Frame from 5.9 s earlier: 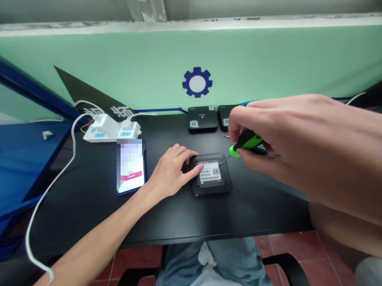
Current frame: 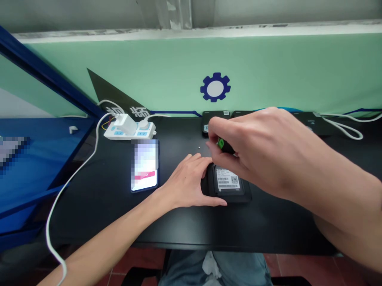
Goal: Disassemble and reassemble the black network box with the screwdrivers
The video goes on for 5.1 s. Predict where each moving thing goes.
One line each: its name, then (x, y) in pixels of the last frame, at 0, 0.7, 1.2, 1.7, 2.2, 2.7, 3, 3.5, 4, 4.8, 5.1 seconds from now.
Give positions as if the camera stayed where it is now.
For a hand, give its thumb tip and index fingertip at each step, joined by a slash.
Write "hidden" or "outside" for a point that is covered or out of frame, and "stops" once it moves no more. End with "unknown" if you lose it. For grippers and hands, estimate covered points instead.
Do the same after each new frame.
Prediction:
left hand: (228, 206)/(215, 171) (227, 195)/(215, 168) (222, 205)/(217, 164) (222, 206)/(216, 165) (217, 188)/(214, 169) (209, 166)/(212, 163) (209, 166)/(212, 162) (209, 165)/(212, 162) (209, 166)/(211, 163) (208, 165)/(209, 166) (209, 165)/(210, 165)
right hand: (215, 144)/(223, 149) (213, 149)/(217, 143) (209, 146)/(218, 142) (213, 144)/(217, 140) (207, 143)/(217, 138) (214, 143)/(215, 135) (211, 142)/(216, 137) (210, 139)/(217, 136) (208, 140)/(221, 137) (211, 137)/(215, 135) (210, 141)/(215, 136)

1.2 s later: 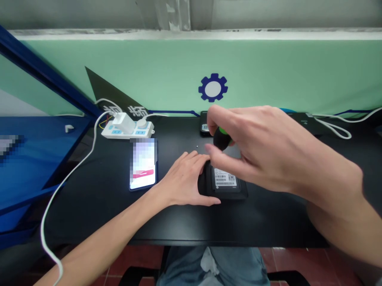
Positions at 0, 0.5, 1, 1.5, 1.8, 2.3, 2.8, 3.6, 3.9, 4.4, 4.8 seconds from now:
left hand: (220, 202)/(215, 163) (220, 203)/(214, 164) (215, 186)/(212, 167) (207, 164)/(210, 161) stops
right hand: (207, 143)/(216, 140) (211, 141)/(215, 138) (206, 141)/(215, 136) (212, 140)/(213, 133) (209, 139)/(214, 134) (208, 136)/(216, 134) (206, 137)/(219, 134) (210, 134)/(214, 133) (209, 138)/(213, 134) (207, 142)/(215, 133) (207, 137)/(214, 134)

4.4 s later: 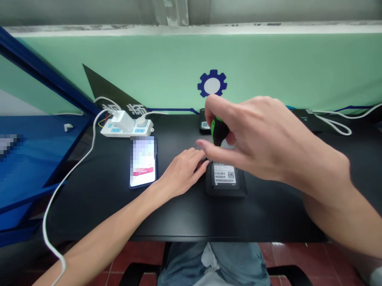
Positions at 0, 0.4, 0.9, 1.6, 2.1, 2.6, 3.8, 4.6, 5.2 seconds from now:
green and black thick-handled screwdriver: (218, 134) (220, 132) (217, 135) (219, 133) (218, 134) (222, 132) (222, 135) (228, 131) (230, 127)
right hand: (206, 137)/(214, 129) (206, 133)/(213, 130) (204, 138)/(211, 132) (205, 134)/(212, 129) (209, 133)/(214, 131) (216, 128)/(216, 128) (210, 132)/(216, 131) (224, 133)/(220, 125) (228, 127)/(221, 118)

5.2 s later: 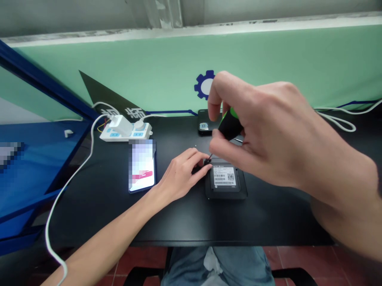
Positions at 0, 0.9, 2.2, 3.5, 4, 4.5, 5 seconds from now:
green and black thick-handled screwdriver: (227, 130) (260, 106) (267, 112) (268, 115) (281, 114) (248, 130) (234, 142)
black network box with white label: (226, 177) (226, 177) (226, 177) (226, 177) (225, 178) (226, 169) (226, 169)
tiny screw: (209, 162) (198, 144) stops
left hand: (209, 164)/(209, 161) (194, 145)/(195, 145) (191, 142)/(194, 146) (190, 138)/(192, 142) (226, 206)/(230, 164) (227, 193)/(231, 151) (227, 193)/(230, 158)
right hand: (225, 130)/(218, 120) (261, 109)/(257, 97) (262, 112)/(262, 115) (257, 113)/(259, 115) (252, 111)/(264, 117) (237, 125)/(244, 129) (220, 140)/(230, 144)

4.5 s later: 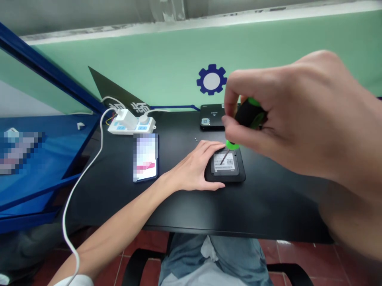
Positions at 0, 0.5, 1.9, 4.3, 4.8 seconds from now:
green and black thick-handled screwdriver: (242, 125) (229, 136) (213, 128) (219, 137) (224, 141)
left hand: (224, 187)/(230, 147) (225, 187)/(229, 153) (206, 142)/(207, 131) (210, 146)/(214, 136) (213, 150)/(218, 138)
right hand: (232, 119)/(239, 123) (214, 134)/(226, 138) unknown

